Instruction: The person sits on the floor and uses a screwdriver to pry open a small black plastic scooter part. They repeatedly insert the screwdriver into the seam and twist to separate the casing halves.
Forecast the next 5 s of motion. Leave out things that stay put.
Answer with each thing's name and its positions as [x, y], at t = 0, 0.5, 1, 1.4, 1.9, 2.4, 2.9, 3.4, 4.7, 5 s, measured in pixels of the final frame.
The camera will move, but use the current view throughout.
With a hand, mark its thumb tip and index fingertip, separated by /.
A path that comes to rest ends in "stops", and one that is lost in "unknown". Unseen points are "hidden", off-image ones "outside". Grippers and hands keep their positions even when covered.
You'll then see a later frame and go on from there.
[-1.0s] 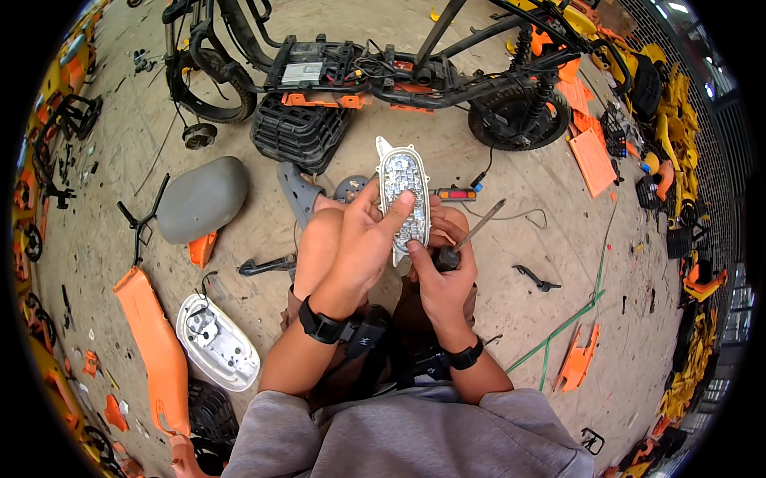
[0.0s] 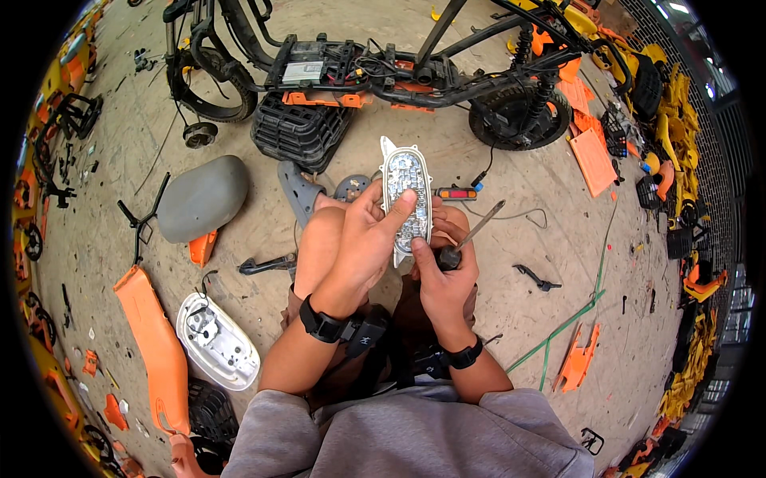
white oval display housing with silver interior: [407, 198] [407, 199] [407, 198] [403, 187] [444, 186] [462, 184] [440, 160] [421, 131] [423, 136] [429, 139]
screwdriver with black and red handle: [454, 252] [454, 252] [454, 252] [445, 240] [509, 203] [518, 175] [520, 194] [492, 312] [487, 312] [488, 308]
left hand: [410, 190]/[419, 182] [409, 190]/[418, 182] [409, 191]/[416, 182] [404, 184]/[405, 167] [413, 193]/[361, 135] [467, 197]/[459, 186] [443, 149]/[446, 152] [422, 119]/[431, 121] [425, 124]/[434, 126] [430, 125]/[437, 127]
right hand: [414, 242]/[434, 222] [415, 242]/[434, 222] [414, 241]/[434, 222] [415, 227]/[423, 219] [476, 204]/[485, 187] [484, 193]/[489, 175] [500, 185]/[502, 175] [488, 318]/[493, 310] [486, 313]/[492, 317] [488, 309]/[498, 311]

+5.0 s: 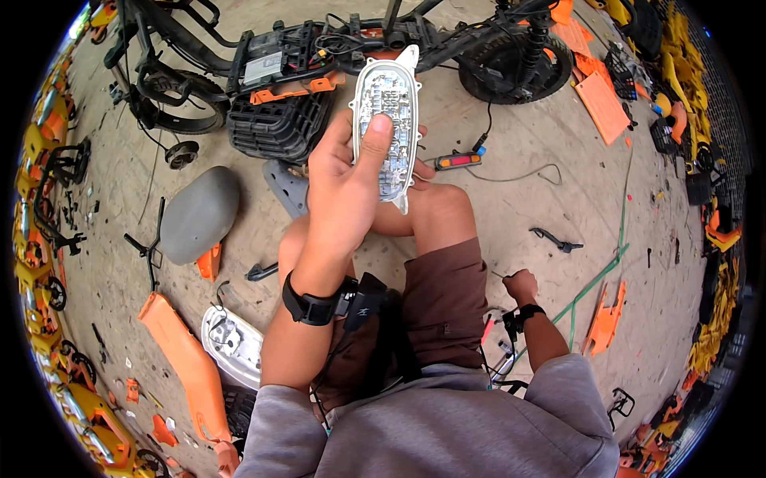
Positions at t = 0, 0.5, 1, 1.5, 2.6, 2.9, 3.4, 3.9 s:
left hand: [382, 114]/[398, 109] [379, 117]/[392, 111] [388, 125]/[398, 116] [392, 130]/[400, 117] [386, 125]/[403, 127] unknown

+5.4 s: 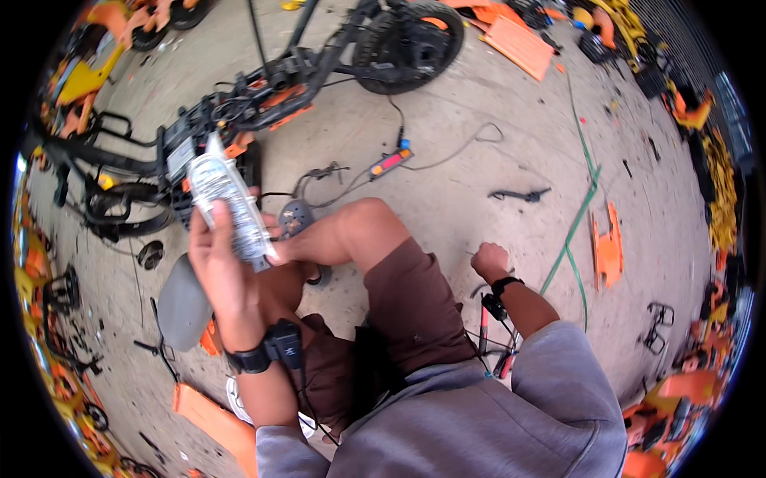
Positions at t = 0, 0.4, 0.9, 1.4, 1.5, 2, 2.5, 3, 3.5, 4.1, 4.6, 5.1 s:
white oval display housing with silver interior: [229, 206] [216, 214] [207, 215] [214, 214] [208, 218] [189, 246] [221, 213] [271, 211] [265, 203] [266, 200] [255, 219] [248, 223]
black oval plastic cover: hidden [397, 249] [397, 249] [397, 249] [397, 249] [404, 254] [486, 201] [414, 165] [275, 190] [270, 202] [324, 198] [288, 214]
screwdriver with black and red handle: [476, 255] [478, 258] [476, 291] hidden hidden hidden hidden hidden hidden hidden hidden hidden
left hand: [218, 199]/[234, 189] [201, 208]/[209, 199] [192, 208]/[199, 197] [201, 209]/[211, 196] [196, 214]/[205, 200] [168, 247]/[179, 229] [202, 208]/[219, 188] [253, 201]/[271, 183] [257, 203]/[268, 192] [263, 208]/[270, 192] [257, 214]/[255, 197] [245, 217]/[245, 201]
right hand: [481, 257]/[484, 255] [481, 260]/[484, 259] [475, 302]/[482, 296] [459, 303]/[460, 302] [444, 294]/[446, 293] [407, 257]/[417, 257] [485, 211]/[470, 208] [438, 175]/[436, 173] [299, 220]/[287, 183] [293, 244]/[298, 190] [353, 203]/[325, 188] [298, 246]/[302, 177]

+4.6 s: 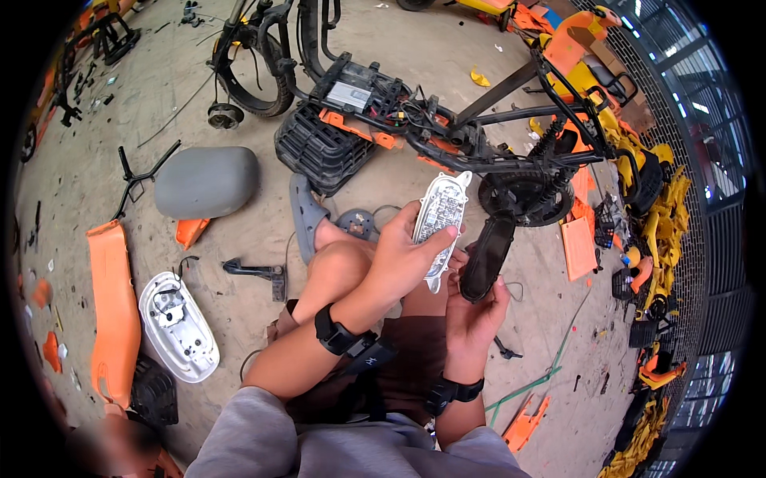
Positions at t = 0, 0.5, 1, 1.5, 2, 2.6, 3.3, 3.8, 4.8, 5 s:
white oval display housing with silver interior: [439, 225] [436, 223] [446, 209] [454, 220] [479, 228] [472, 242] [436, 247] [431, 243] [324, 183] [323, 182]
black oval plastic cover: [487, 257] [473, 248] [452, 244] [460, 236] [460, 239] [453, 250] [432, 241] [426, 236] [311, 164] [309, 165]
left hand: [455, 227]/[448, 211] [446, 220]/[444, 207] [436, 229]/[446, 215] [467, 254]/[470, 229] [467, 246]/[463, 242] [455, 228]/[457, 248] [436, 227]/[445, 233] [432, 226]/[438, 224] [312, 154]/[338, 158] [317, 153]/[341, 155]
right hand: [504, 276]/[480, 249] [474, 273]/[485, 233] [456, 253]/[480, 231] [457, 252]/[480, 234] [445, 260]/[460, 241] [443, 266]/[463, 236] [442, 262]/[452, 232] [435, 260]/[442, 233] [389, 398]/[396, 398] [387, 396]/[395, 394]

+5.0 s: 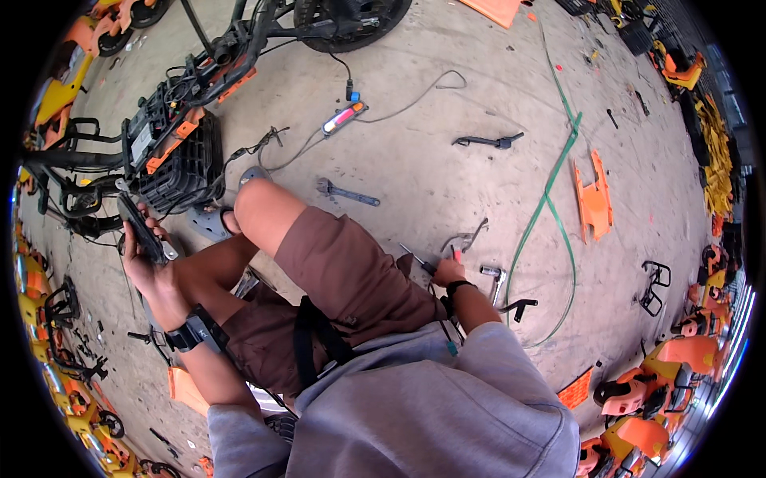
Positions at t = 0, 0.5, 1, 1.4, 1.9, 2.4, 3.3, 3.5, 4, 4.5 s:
white oval display housing with silver interior: [150, 228] [160, 226] [162, 227] [163, 223] [173, 204] stops
black oval plastic cover: [141, 228] [152, 229] [156, 232] [156, 228] [169, 209] stops
screwdriver with black and red handle: [426, 265] [405, 197] [378, 175] [384, 167] [342, 144] [296, 199] stops
left hand: [125, 226]/[139, 203] [137, 226]/[149, 205] [141, 226]/[151, 210] [139, 222]/[158, 206] [153, 203]/[167, 188] [148, 203]/[162, 185] [146, 204]/[159, 185] [149, 204]/[162, 185] [150, 205]/[163, 189] [149, 205]/[162, 191]
right hand: [432, 278]/[440, 269] [412, 203]/[421, 199] [383, 180]/[391, 173] [392, 168]/[398, 166] [382, 140]/[365, 148] [329, 190]/[314, 203] [329, 186]/[314, 216] [323, 192]/[302, 219] [321, 196]/[301, 220] [323, 190]/[316, 218]

